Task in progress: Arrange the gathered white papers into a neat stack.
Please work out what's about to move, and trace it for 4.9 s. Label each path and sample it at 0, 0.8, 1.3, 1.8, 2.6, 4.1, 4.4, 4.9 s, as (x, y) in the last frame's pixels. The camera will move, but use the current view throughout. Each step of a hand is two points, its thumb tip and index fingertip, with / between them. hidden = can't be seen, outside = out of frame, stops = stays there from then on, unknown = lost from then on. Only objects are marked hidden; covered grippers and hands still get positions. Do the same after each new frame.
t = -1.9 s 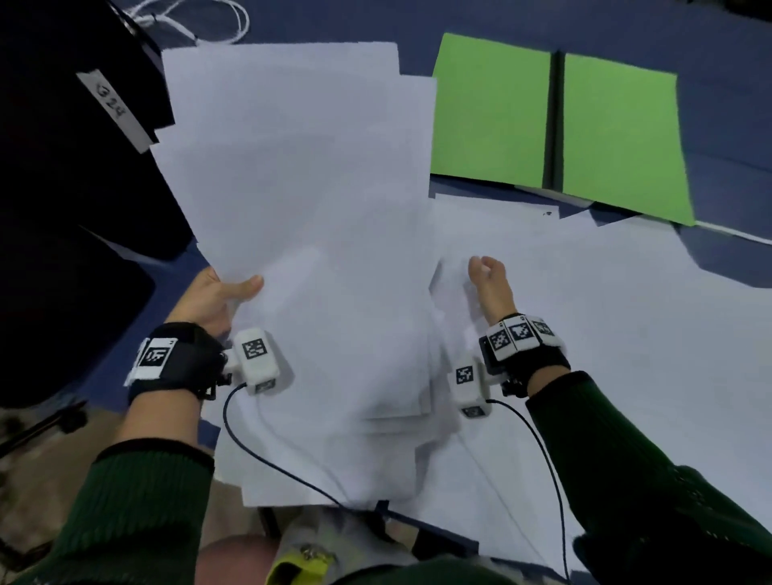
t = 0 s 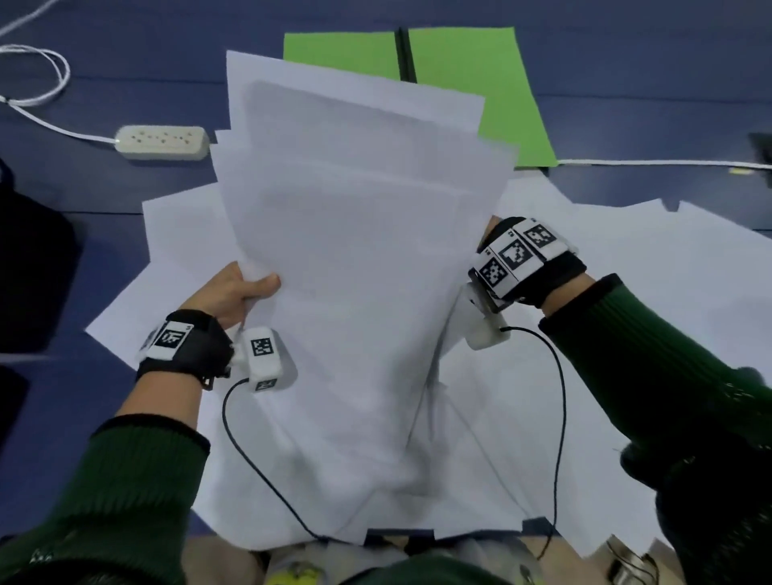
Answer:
stack of white papers: (352, 265) (275, 256) (223, 253) (242, 306) (342, 382) (328, 340) (322, 343) (296, 293)
white paper sheet: hidden (504, 271) (502, 277) (472, 206) (377, 146) (361, 303) hidden hidden
left hand: (286, 278)/(296, 277) (233, 285)/(230, 307) (183, 279)/(190, 309) (203, 283)/(172, 302) (280, 292)/(278, 300) (250, 296)/(248, 297) (278, 288)/(269, 298) (261, 333)/(259, 307)
right hand: (431, 207)/(424, 188) (470, 327)/(443, 282) (478, 280)/(455, 251) (507, 162)/(487, 163) (464, 133)/(475, 121) (417, 267)/(447, 267) (388, 330)/(394, 328) (377, 321)/(372, 311)

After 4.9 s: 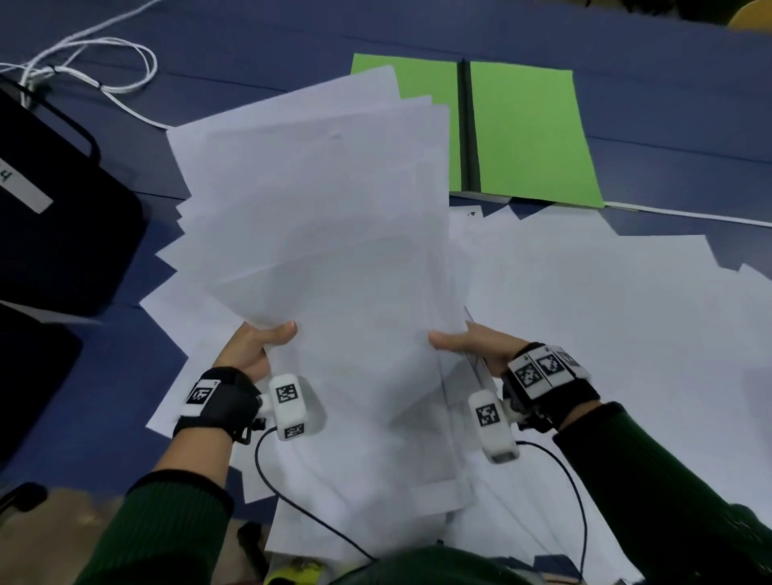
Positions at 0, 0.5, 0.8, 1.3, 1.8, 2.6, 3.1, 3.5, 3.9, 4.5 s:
stack of white papers: (344, 296) (372, 355) (365, 362) (366, 316) (423, 128) (546, 81) (571, 93) (572, 87) (611, 74) (506, 136)
left hand: (308, 329)/(303, 304) (318, 301)/(310, 299) (310, 311)/(306, 303) (311, 309)/(315, 298) (328, 159)/(339, 132) (448, 132)/(375, 94) (471, 105)/(459, 93) (457, 159)/(425, 119) (501, 137)/(486, 102) (455, 188)/(369, 126)
right hand: (418, 333)/(412, 323) (470, 367)/(478, 384) (464, 397)/(461, 402) (431, 366)/(450, 361) (518, 210)/(513, 197) (576, 194)/(625, 180) (600, 181)/(630, 175) (594, 199)/(636, 184) (624, 183)/(673, 170) (548, 226)/(584, 199)

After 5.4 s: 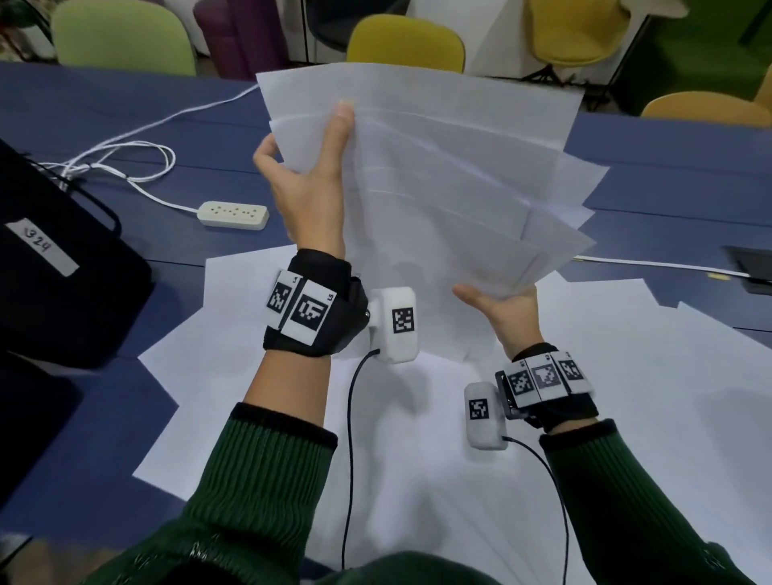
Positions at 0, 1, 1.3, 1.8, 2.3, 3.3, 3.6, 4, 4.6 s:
stack of white papers: (428, 211) (426, 220) (428, 228) (434, 234) (449, 249) (484, 216) (486, 221) (487, 227) (496, 248)
left hand: (342, 110)/(300, 131) (332, 154)/(308, 153) (329, 175)/(310, 150) (376, 233)/(362, 211) (393, 273)/(378, 230) (428, 233)/(405, 200) (431, 218)/(396, 192) (422, 214)/(397, 194) (424, 255)/(426, 232)
right hand: (455, 289)/(475, 268) (463, 290)/(474, 275) (461, 293)/(474, 273) (479, 261)/(486, 250) (502, 274)/(506, 259) (521, 236)/(548, 215) (614, 137)/(607, 143) (596, 178)/(601, 185) (734, 116)/(718, 124)

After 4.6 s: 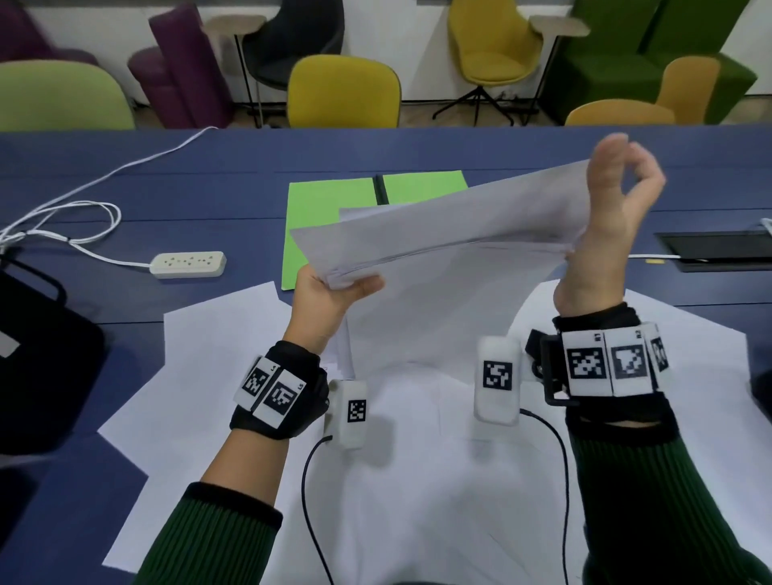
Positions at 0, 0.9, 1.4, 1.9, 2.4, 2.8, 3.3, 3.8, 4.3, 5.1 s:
stack of white papers: (444, 271) (434, 254) (429, 269) (427, 285) (414, 284) (437, 286) (426, 282) (425, 256) (395, 221) (410, 270)
creased white paper sheet: hidden hidden hidden hidden hidden (305, 223) (296, 253) stops
left hand: (380, 285)/(378, 263) (359, 255)/(349, 238) (329, 114)/(317, 173) (340, 155)/(342, 170) (487, 271)/(475, 225) (467, 251)/(451, 174) (366, 274)/(362, 258) (382, 274)/(374, 265) (327, 225)/(328, 218) (367, 306)/(353, 281)
right hand: (613, 143)/(612, 142) (478, 276)/(495, 259) (468, 300)/(478, 285) (468, 316)/(477, 296) (460, 307)/(473, 287) (479, 287)/(475, 284) (486, 264)/(491, 251) (470, 249)/(479, 246) (458, 311)/(456, 311) (487, 156)/(515, 193)

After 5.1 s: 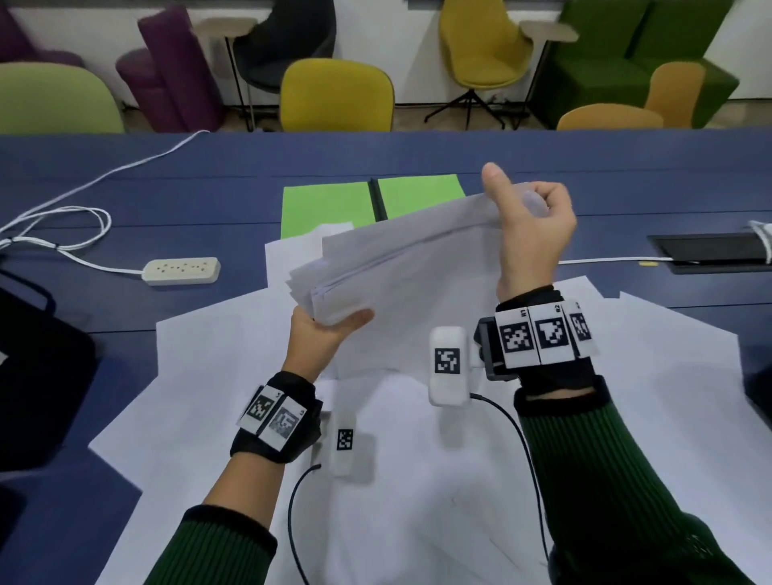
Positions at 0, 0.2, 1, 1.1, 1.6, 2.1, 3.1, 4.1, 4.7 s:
stack of white papers: (413, 277) (414, 291) (410, 305) (410, 317) (427, 340) (427, 376) (457, 413) (319, 446) (382, 408)
creased white paper sheet: (296, 259) (296, 259) (296, 259) (296, 259) (296, 259) (296, 259) (381, 306) (272, 416) hidden
few loose white sheets: hidden hidden hidden hidden (205, 474) (205, 474) (205, 474) (207, 430) (222, 376)
left hand: (368, 314)/(354, 289) (365, 313)/(352, 290) (364, 300)/(349, 298) (344, 287)/(352, 293) (348, 338)/(347, 342) (361, 373)/(367, 395) (376, 432)/(392, 402) (222, 444)/(214, 436) (198, 383)/(190, 387)
right hand: (490, 164)/(517, 200) (502, 189)/(532, 208) (445, 329)/(459, 303) (453, 315)/(456, 304) (471, 331)/(471, 339) (470, 363)/(470, 367) (498, 357)/(483, 380) (366, 413)/(381, 400) (427, 393)/(434, 388)

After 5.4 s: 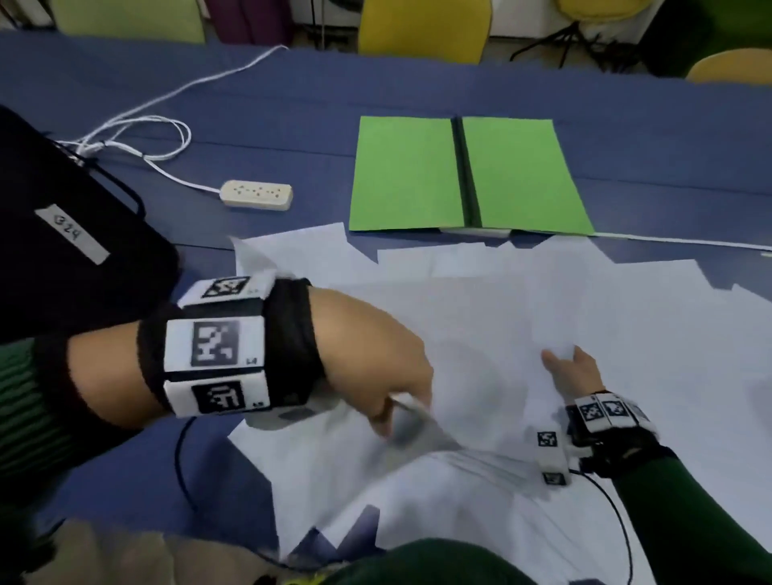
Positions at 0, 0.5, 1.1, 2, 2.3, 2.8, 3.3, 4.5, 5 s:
stack of white papers: (489, 368) (492, 394) (492, 381) (497, 379) (495, 381) (495, 373) (477, 366) (482, 369) hidden
few loose white sheets: (416, 362) (477, 359) (488, 364) (491, 363) (481, 389) hidden hidden hidden hidden
few loose white sheets: (240, 347) (240, 347) (240, 347) (240, 347) (240, 347) (240, 347) (306, 367) (337, 370) (392, 371)
left hand: (392, 425)/(401, 422) (466, 264)/(463, 259) (468, 250)/(458, 213) (437, 304)/(431, 305) (445, 331)/(435, 328) (374, 298)/(349, 279) (287, 324)/(256, 299) (304, 313)/(302, 287) unknown
right hand: (544, 350)/(548, 348) (547, 385)/(552, 385) (544, 365)/(569, 375) (575, 364)/(576, 371) (583, 358)/(584, 365) (536, 374)/(569, 367) (523, 368)/(545, 356) (525, 367)/(559, 353) unknown

